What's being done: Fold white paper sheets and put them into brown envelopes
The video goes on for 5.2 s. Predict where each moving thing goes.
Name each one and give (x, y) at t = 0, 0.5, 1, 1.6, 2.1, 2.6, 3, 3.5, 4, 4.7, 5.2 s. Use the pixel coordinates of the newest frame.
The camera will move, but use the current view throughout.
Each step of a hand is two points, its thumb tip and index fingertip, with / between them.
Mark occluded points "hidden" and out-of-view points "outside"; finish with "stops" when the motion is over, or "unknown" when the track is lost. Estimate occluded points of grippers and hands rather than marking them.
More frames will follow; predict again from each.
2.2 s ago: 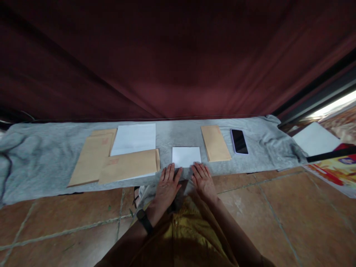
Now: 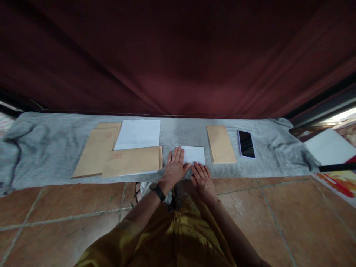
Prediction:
folded white paper: (191, 156) (190, 156) (190, 156) (180, 154) (175, 156) (175, 156) (174, 156) (170, 159) (171, 161) hidden hidden
brown envelope: (133, 161) (133, 161) (133, 161) (133, 163) (132, 163) (132, 164) (132, 163) (138, 163) (144, 164) (148, 164) (149, 164)
left hand: (189, 164)/(183, 151) (181, 167)/(180, 155) (150, 175)/(150, 148) (149, 175)/(150, 147) (149, 176)/(150, 147) (149, 176)/(152, 147) (149, 176)/(152, 146) (154, 176)/(154, 147) (158, 177)/(160, 148) (159, 178)/(163, 150) (160, 178)/(165, 151)
right hand: (193, 178)/(191, 166) (202, 171)/(202, 161) (199, 160)/(205, 156) (189, 157)/(190, 157) (184, 158)/(182, 158) (184, 159)/(181, 158) (181, 158)/(179, 158) (175, 159)/(175, 164) (173, 163)/(171, 165) (172, 168)/(169, 169) (173, 167)/(170, 168)

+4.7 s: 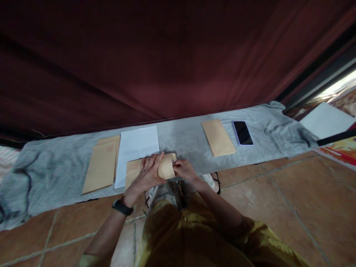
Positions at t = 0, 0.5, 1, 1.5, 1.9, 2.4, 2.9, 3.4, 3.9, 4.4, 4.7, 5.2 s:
brown envelope: (151, 169) (152, 168) (152, 169) (153, 169) (153, 170) (150, 170) (162, 159) (186, 146) stops
left hand: (164, 180)/(163, 153) (165, 180)/(165, 154) (164, 181)/(166, 158) (165, 182)/(166, 159) (165, 182)/(166, 158) (165, 180)/(169, 164) (172, 179)/(186, 171) (178, 169)/(185, 159) (182, 170)/(184, 165) (181, 169)/(183, 166) (179, 168)/(181, 169) (180, 169)/(183, 163)
right hand: (175, 168)/(171, 170) (175, 168)/(172, 169) (177, 167)/(175, 167) (180, 164)/(178, 164) (179, 163)/(178, 163) (175, 166)/(174, 167) (187, 163)/(183, 165) (194, 160)/(196, 160) (201, 170)/(198, 163) (198, 164)/(197, 165) (198, 162)/(198, 164) (199, 162)/(198, 162)

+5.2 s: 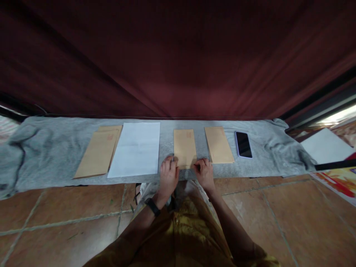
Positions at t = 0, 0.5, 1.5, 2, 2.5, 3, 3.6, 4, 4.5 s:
left hand: (177, 170)/(180, 164) (185, 182)/(189, 169) (186, 186)/(183, 169) (181, 184)/(179, 168) (180, 184)/(181, 169) (183, 183)/(184, 168) (184, 184)/(181, 169) (180, 178)/(179, 169) (179, 165)/(174, 158)
right hand: (196, 166)/(196, 165) (193, 171)/(190, 164) (194, 178)/(192, 168) (197, 178)/(195, 166) (186, 178)/(184, 168) (190, 178)/(188, 167) (195, 178)/(195, 166) stops

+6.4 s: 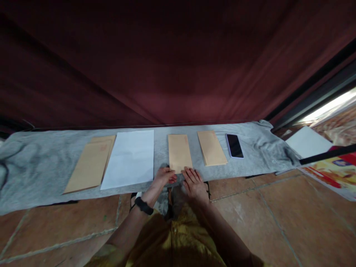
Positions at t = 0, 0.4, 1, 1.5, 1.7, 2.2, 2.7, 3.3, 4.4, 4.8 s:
right hand: (185, 182)/(182, 172) (187, 182)/(183, 172) (191, 182)/(187, 171) (188, 180)/(186, 170) (183, 179)/(180, 168) (183, 167)/(181, 158) (185, 182)/(182, 171) (189, 183)/(186, 172) (195, 183)/(189, 172) (194, 183)/(189, 172)

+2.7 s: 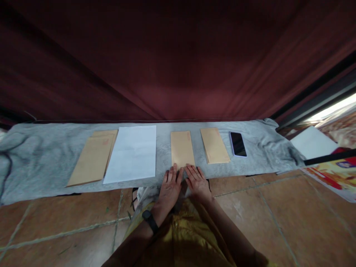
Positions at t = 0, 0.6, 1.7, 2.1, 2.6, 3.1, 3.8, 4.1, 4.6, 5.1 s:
brown envelope: (182, 150) (182, 150) (182, 150) (182, 150) (182, 151) (182, 150) (183, 150) (186, 153) (190, 152) (216, 138)
left hand: (177, 183)/(182, 169) (179, 186)/(179, 170) (190, 173)/(189, 160) (185, 181)/(181, 166) (174, 175)/(174, 165) (175, 163)/(173, 164) (181, 167)/(176, 167) (184, 173)/(180, 171) (190, 173)/(187, 170) (195, 167)/(191, 165)
right hand: (187, 179)/(184, 168) (192, 180)/(189, 169) (197, 180)/(191, 169) (196, 180)/(191, 169) (195, 179)/(191, 169) (195, 179)/(191, 169) (197, 176)/(196, 167) (195, 173)/(193, 173) (198, 168)/(196, 173) (224, 154)/(223, 161)

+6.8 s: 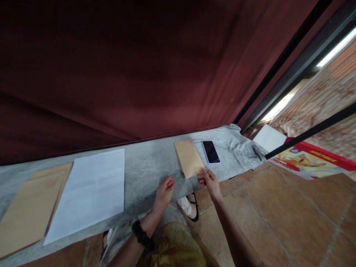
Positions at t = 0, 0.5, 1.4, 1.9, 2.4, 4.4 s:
white paper sheet: (91, 191) (91, 191) (91, 191) (91, 191) (91, 191) (145, 179)
left hand: (176, 184)/(174, 178) (189, 178)/(189, 170) (190, 185)/(189, 170) (187, 197)/(188, 180) (123, 213)/(119, 198) (117, 222)/(114, 207)
right hand: (204, 170)/(202, 172) (202, 172)/(202, 167) (202, 172)/(201, 168) (195, 181)/(194, 170) (178, 191)/(174, 181) (168, 194)/(169, 190)

